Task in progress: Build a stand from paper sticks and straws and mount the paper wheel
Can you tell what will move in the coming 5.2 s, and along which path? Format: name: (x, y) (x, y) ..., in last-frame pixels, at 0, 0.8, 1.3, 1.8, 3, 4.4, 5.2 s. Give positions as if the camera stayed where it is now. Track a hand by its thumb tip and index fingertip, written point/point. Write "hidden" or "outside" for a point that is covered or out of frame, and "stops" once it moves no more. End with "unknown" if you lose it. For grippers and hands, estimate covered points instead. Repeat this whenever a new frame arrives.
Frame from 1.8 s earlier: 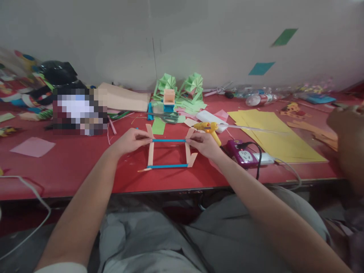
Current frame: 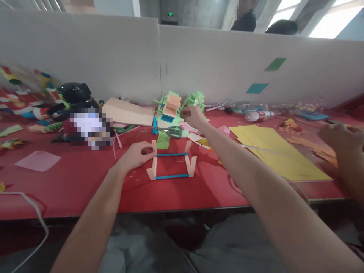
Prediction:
multicolored paper wheel on axle: (171, 107) (179, 147) (176, 151) (175, 148) (174, 147) (177, 148) (176, 159)
left hand: (157, 153)/(155, 152) (151, 147)/(152, 144) (155, 150)/(154, 149) (156, 151)/(154, 145) (155, 150)/(155, 144) (152, 146)/(151, 136) (157, 147)/(155, 144)
right hand: (182, 116)/(179, 115) (193, 150)/(186, 146) (191, 151)/(189, 149) (190, 146)/(192, 155) (189, 149)/(187, 148) (190, 149)/(189, 148) (216, 156)/(223, 156)

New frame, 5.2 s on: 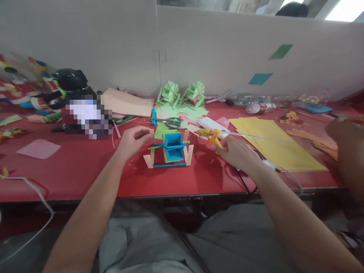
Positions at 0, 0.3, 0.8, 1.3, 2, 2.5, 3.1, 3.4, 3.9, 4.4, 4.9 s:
stand of peach paper sticks and blue straws: (169, 155) (170, 155) (171, 156) (172, 156) (171, 155) (171, 155) (171, 155) (171, 155) (171, 155) (177, 160) (178, 163)
multicolored paper wheel on axle: (173, 147) (173, 147) (173, 147) (173, 147) (176, 147) (153, 101) (171, 123) (175, 126) stops
yellow hot glue gun: (209, 135) (210, 134) (209, 121) (188, 119) (213, 121) (216, 119) (209, 126) (198, 129) (185, 132) (184, 135) (182, 138)
left hand: (155, 135)/(153, 133) (156, 135)/(154, 133) (155, 134)/(154, 134) (155, 134)/(154, 133) (156, 149)/(156, 148) (138, 116)/(137, 116) (157, 126)/(154, 126) (161, 128)/(158, 129) (152, 138)/(153, 133) (160, 137)/(160, 137) (162, 139)/(161, 139)
right hand: (214, 146)/(222, 146) (207, 141)/(212, 140) (203, 130)/(206, 131) (192, 131)/(197, 134) (204, 131)/(209, 136) (206, 129)/(209, 134) (204, 137)/(203, 139) (196, 142)/(193, 141) (189, 142)/(185, 143) (185, 146)/(184, 147) (179, 149)/(179, 148)

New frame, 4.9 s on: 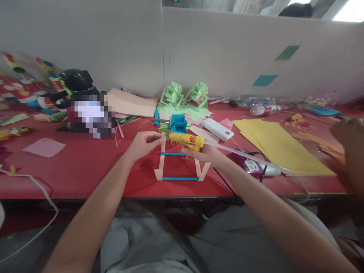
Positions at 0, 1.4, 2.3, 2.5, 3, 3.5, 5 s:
stand of peach paper sticks and blue straws: (180, 165) (180, 165) (181, 164) (181, 165) (183, 159) stops
yellow hot glue gun: (188, 140) (184, 143) (188, 142) (191, 142) (192, 150) (189, 164) (189, 163)
left hand: (165, 140)/(164, 140) (165, 141)/(165, 140) (164, 140)/(163, 139) (154, 141)/(155, 139) (160, 175)/(164, 174) (161, 176)/(169, 175) (160, 175)/(168, 176)
right hand: (182, 150)/(182, 149) (178, 149)/(183, 151) (182, 148)/(185, 151) (184, 149)/(182, 148) (188, 160)/(191, 164) (188, 178)/(193, 180) (189, 178)/(190, 178)

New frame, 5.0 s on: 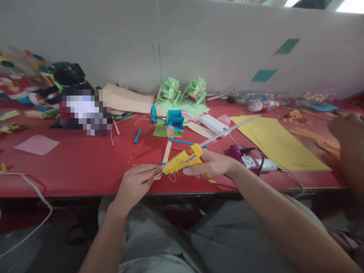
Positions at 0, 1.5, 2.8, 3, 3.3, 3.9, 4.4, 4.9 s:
yellow hot glue gun: (184, 159) (188, 156) (209, 129) (210, 130) (210, 129) (210, 126) stops
left hand: (156, 172)/(164, 172) (159, 172)/(164, 171) (160, 173)/(160, 173) (161, 173)/(161, 172) (156, 173)/(157, 166) (159, 125)/(157, 125) (163, 121)/(160, 124) (157, 116)/(158, 116)
right hand: (184, 174)/(186, 174) (185, 170)/(191, 172) (204, 136)/(209, 135) (204, 137)/(208, 135) (206, 143)/(214, 141) (203, 137)/(195, 134) (199, 140)/(198, 142) (208, 127)/(204, 126)

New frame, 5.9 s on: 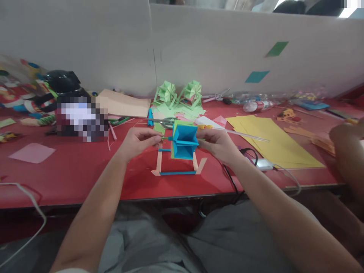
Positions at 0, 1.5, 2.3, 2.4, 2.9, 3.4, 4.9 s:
multicolored paper wheel on axle: (184, 141) (182, 142) (182, 141) (182, 141) (183, 141) (182, 142) (183, 149)
left hand: (163, 139)/(163, 137) (153, 134)/(155, 132) (160, 144)/(160, 139) (160, 145)/(160, 140) (162, 146)/(161, 140) (162, 146)/(160, 141) (162, 164)/(160, 146)
right hand: (193, 141)/(191, 139) (198, 139)/(195, 140) (197, 140)/(196, 140) (197, 140)/(196, 140) (197, 140)/(196, 140) (197, 140)/(196, 141) (196, 145)/(196, 146)

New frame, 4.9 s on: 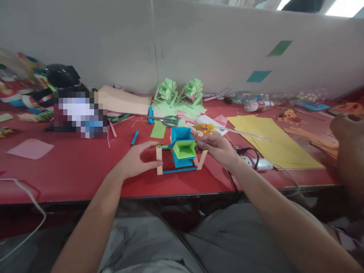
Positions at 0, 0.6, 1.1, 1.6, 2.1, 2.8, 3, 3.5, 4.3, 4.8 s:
left hand: (163, 162)/(160, 143) (162, 161)/(160, 146) (163, 155)/(161, 144) (163, 152)/(161, 148) (161, 151)/(160, 148) (160, 150)/(159, 151) (160, 151)/(159, 153) (159, 151)/(158, 151) (158, 151)/(157, 149) (156, 149)/(156, 150)
right hand: (198, 143)/(197, 145) (197, 144)/(196, 145) (198, 144)/(197, 145) (197, 145)/(197, 146) (197, 145)/(197, 147) (196, 148)/(196, 148) (197, 149)/(196, 148) (198, 148)/(198, 147) (197, 149)/(197, 148) (196, 151)/(196, 150)

